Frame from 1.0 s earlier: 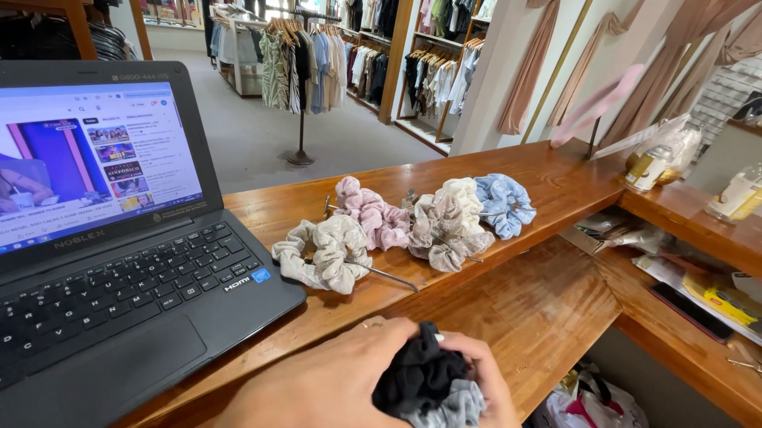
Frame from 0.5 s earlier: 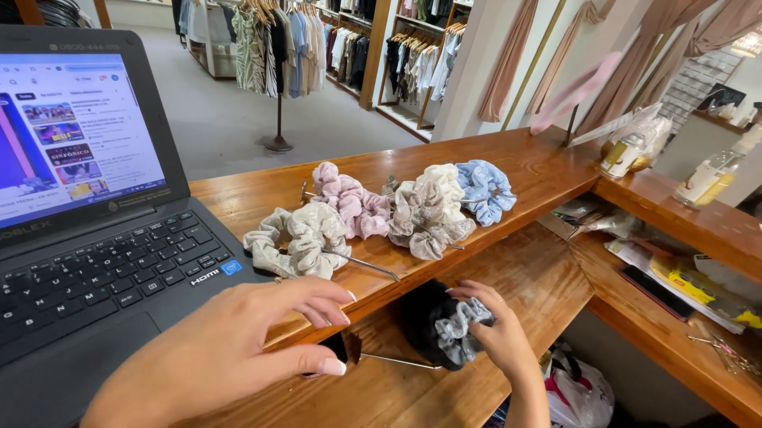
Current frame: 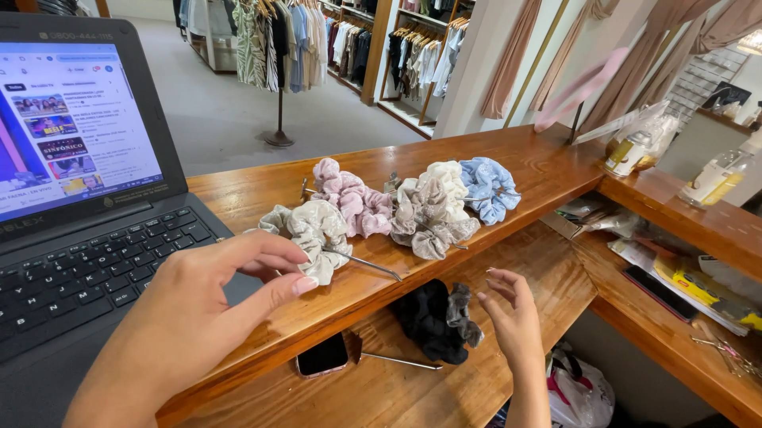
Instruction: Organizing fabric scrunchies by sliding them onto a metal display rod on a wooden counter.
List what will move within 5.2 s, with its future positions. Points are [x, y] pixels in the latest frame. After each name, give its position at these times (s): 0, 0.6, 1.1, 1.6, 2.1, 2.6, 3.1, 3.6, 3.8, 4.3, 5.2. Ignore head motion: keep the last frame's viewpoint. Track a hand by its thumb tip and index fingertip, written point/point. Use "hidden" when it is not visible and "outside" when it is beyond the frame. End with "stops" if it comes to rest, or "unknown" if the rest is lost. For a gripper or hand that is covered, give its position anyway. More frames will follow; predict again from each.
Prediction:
cream-gray scrunchie bunch: [310, 235] [298, 245] [300, 243] [404, 296] [391, 311] [378, 316] [360, 340] [497, 316] [477, 318] [464, 335] [464, 334]
metal display rod: [357, 260] [347, 258] [360, 243] [394, 258] [383, 280] [357, 284] [358, 303] [329, 281] [324, 281] [318, 284] [323, 298]
left hand: [301, 282]/[305, 269] [243, 245]/[263, 238] [247, 239]/[263, 230] [310, 270]/[294, 252] [374, 299]/[365, 304] [375, 341]/[367, 266] [362, 272]/[354, 259] [276, 234]/[284, 224] [275, 233]/[284, 226] [285, 242]/[290, 236] [301, 256]/[304, 244]
right hand: [482, 291]/[489, 275] [351, 266]/[354, 252] [375, 253]/[380, 267] [423, 290]/[425, 303] [404, 306]/[427, 251] [392, 314]/[394, 305] [363, 331]/[399, 320] [498, 299]/[510, 295] [483, 310]/[487, 300] [460, 352]/[459, 329] [442, 259]/[432, 231]

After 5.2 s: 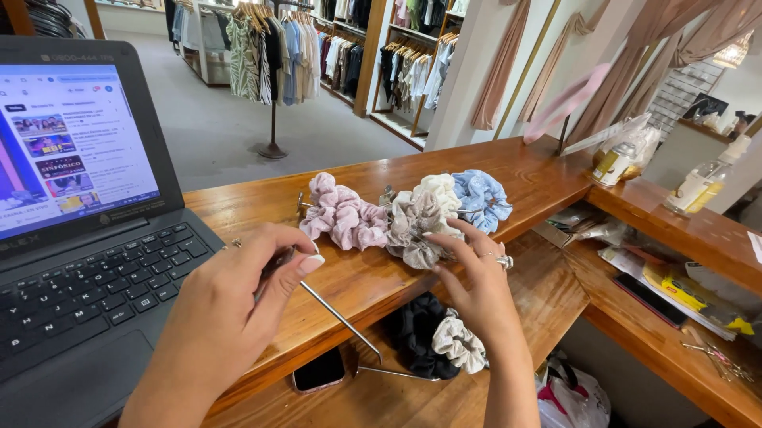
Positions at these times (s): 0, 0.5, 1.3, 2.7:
metal display rod: [326, 306] [325, 305] [330, 304] [397, 403]
taupe scrunchie: [429, 246] [477, 279] [471, 309] hidden
taupe scrunchie: [411, 216] [411, 216] [411, 216] [435, 252]
left hand: [303, 265]/[306, 254] [305, 265]/[306, 255] [309, 266]/[310, 256] [386, 379]/[369, 384]
right hand: [438, 267]/[428, 240] [493, 287]/[494, 272] [485, 278]/[477, 266] [472, 275]/[450, 259]

